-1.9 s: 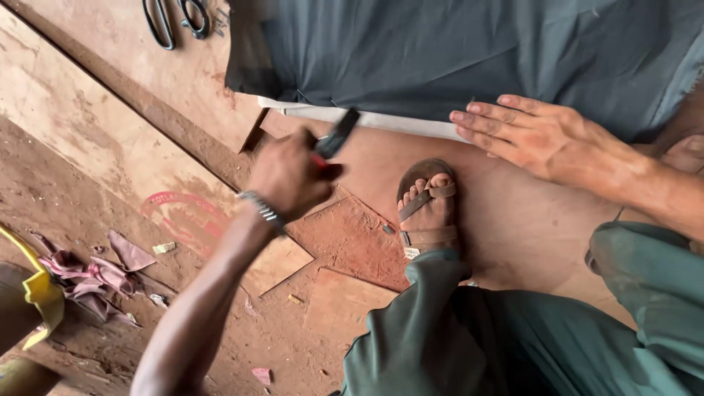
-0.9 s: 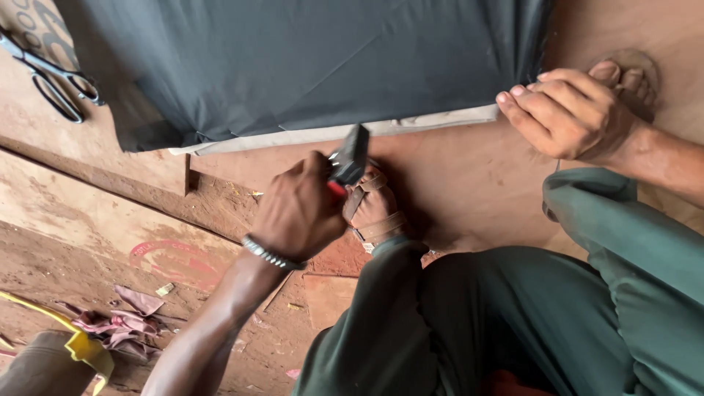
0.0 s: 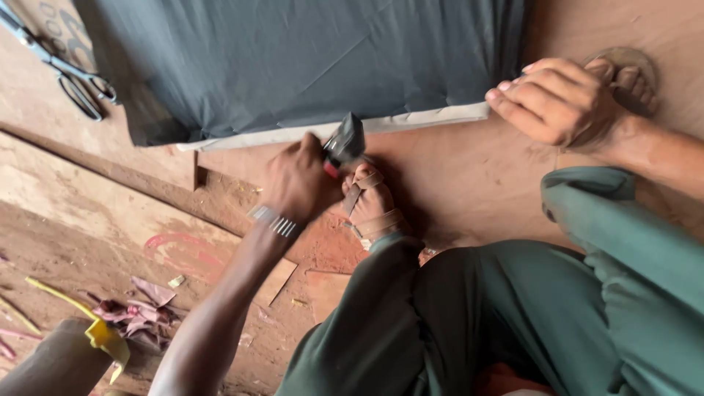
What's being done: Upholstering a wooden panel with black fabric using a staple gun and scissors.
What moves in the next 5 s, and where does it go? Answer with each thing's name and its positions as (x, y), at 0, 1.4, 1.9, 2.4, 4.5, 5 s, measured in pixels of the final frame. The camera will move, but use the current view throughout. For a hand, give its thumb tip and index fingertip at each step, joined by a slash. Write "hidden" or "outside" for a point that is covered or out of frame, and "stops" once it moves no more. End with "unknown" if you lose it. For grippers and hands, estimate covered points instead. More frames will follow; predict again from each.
black staple gun with red handle: (342, 146) (218, 187) (237, 182) (256, 176) stops
black fabric sheet: (308, 64) (308, 64) (308, 64) (308, 64) outside outside
left hand: (344, 178)/(318, 156) (261, 201)/(214, 187) unknown
right hand: (508, 95)/(497, 91) (467, 42)/(458, 25) unknown

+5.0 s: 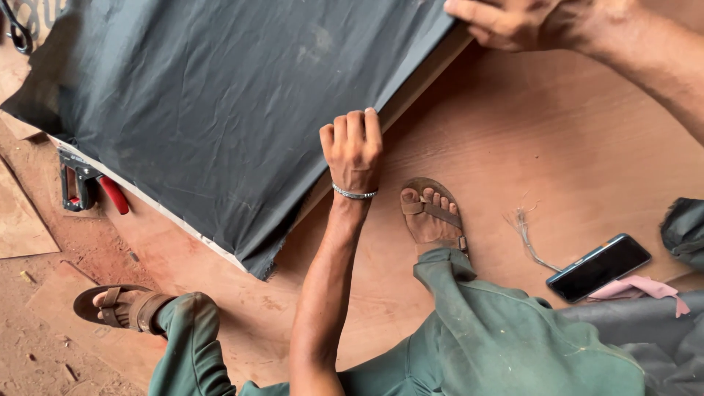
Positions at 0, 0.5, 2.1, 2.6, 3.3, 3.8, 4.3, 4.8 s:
black fabric sheet: (236, 99) (232, 102) (227, 106) (221, 114) (248, 117) (311, 84) (308, 94) (263, 98)
left hand: (364, 118)/(366, 106) (349, 112)/(362, 125) (380, 104)/(381, 91) (376, 116)/(378, 91) (316, 222)/(328, 195) (153, 340)/(144, 336) (119, 202)/(82, 199) (141, 196)/(84, 196)
right hand: (479, 5)/(456, 7) outside/(475, 20) (454, 23)/(454, 27) unknown

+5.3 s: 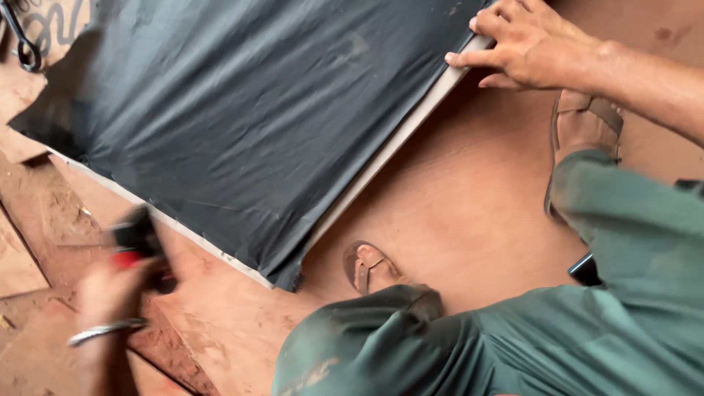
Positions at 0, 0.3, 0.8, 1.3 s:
black staple gun with red handle: (141, 244) (401, 146) (415, 139) (461, 104)
black fabric sheet: (253, 110) (286, 84) outside outside
left hand: (154, 257)/(155, 261) (387, 174)/(371, 170) (431, 163)/(403, 174) (464, 135)/(433, 144)
right hand: (486, 87)/(453, 63) (482, 72)/(458, 55) (510, 40)/(499, 19) outside

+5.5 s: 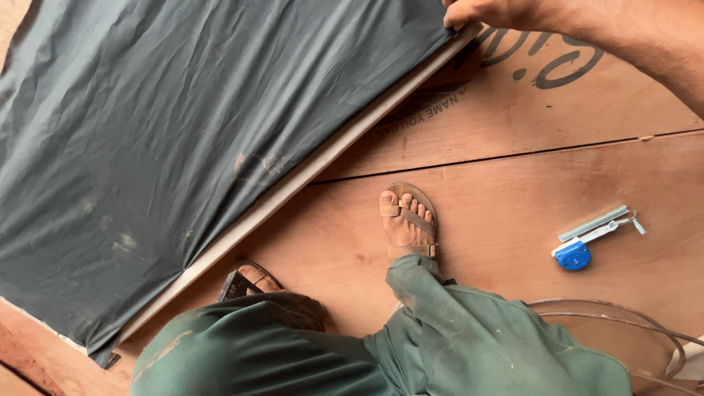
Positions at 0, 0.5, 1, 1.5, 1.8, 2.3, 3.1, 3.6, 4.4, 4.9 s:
black staple gun with red handle: hidden hidden (152, 306) (329, 88) (424, 42) (441, 40) (260, 164) (321, 140) (353, 105) (278, 134)
black fabric sheet: hidden (180, 138) (177, 131) (189, 79) (199, 62) (201, 61) (177, 104) (184, 109) (200, 88) (200, 88)

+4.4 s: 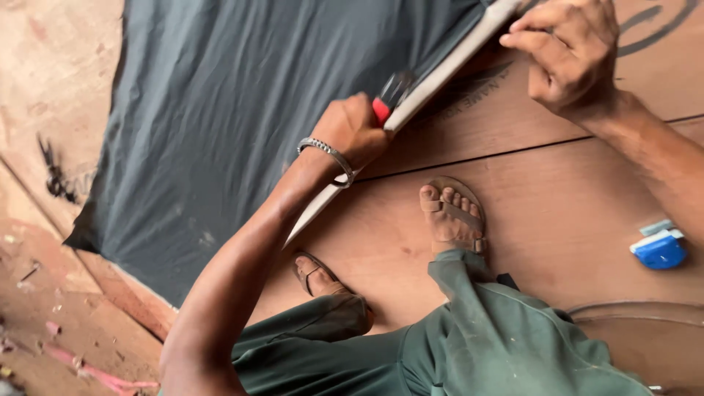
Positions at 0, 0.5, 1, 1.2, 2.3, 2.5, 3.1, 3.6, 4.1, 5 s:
black staple gun with red handle: (389, 98) (319, 133) (269, 278) (276, 292) (279, 242) (290, 238) (297, 227) (314, 203) (348, 160) (332, 270)
black fabric sheet: (248, 99) (248, 99) (224, 191) (220, 208) (239, 203) (238, 198) (235, 181) (305, 135) stops
left hand: (388, 125)/(373, 123) (325, 171)/(306, 170) (269, 297)/(258, 298) (271, 312)/(267, 315) (269, 271)/(257, 265) (271, 265)/(265, 257) (288, 249)/(273, 245) (311, 221)/(297, 214) (336, 184)/(318, 172) (321, 290)/(304, 275)
right hand: (533, 41)/(510, 50) (519, 65)/(489, 65) (306, 206)/(294, 201) (300, 211)/(282, 209) (302, 218)/(282, 219) (303, 219)/(284, 218) (335, 172)/(324, 168) (361, 161)/(356, 155) (415, 117)/(412, 115) (412, 109)/(402, 107)

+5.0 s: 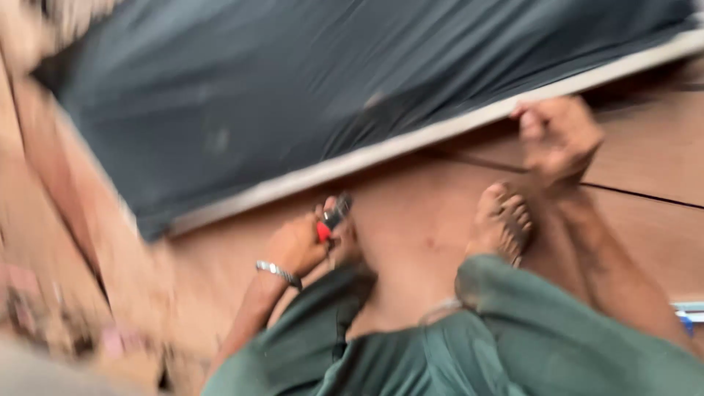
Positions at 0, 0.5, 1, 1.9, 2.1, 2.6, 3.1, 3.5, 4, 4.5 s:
black staple gun with red handle: (332, 217) (219, 269) (196, 279) stops
black fabric sheet: (308, 88) (308, 88) (308, 88) (282, 115) (282, 118) (282, 125) (289, 128) (289, 134) (282, 137) (275, 128)
left hand: (333, 230)/(315, 210) (226, 284)/(217, 286) (200, 285)/(174, 292) (112, 241)/(102, 237) (101, 239)/(98, 240) (103, 244)/(100, 243) (106, 229)/(102, 225) (101, 233)/(101, 233) (122, 260)/(118, 252) (191, 283)/(160, 282)

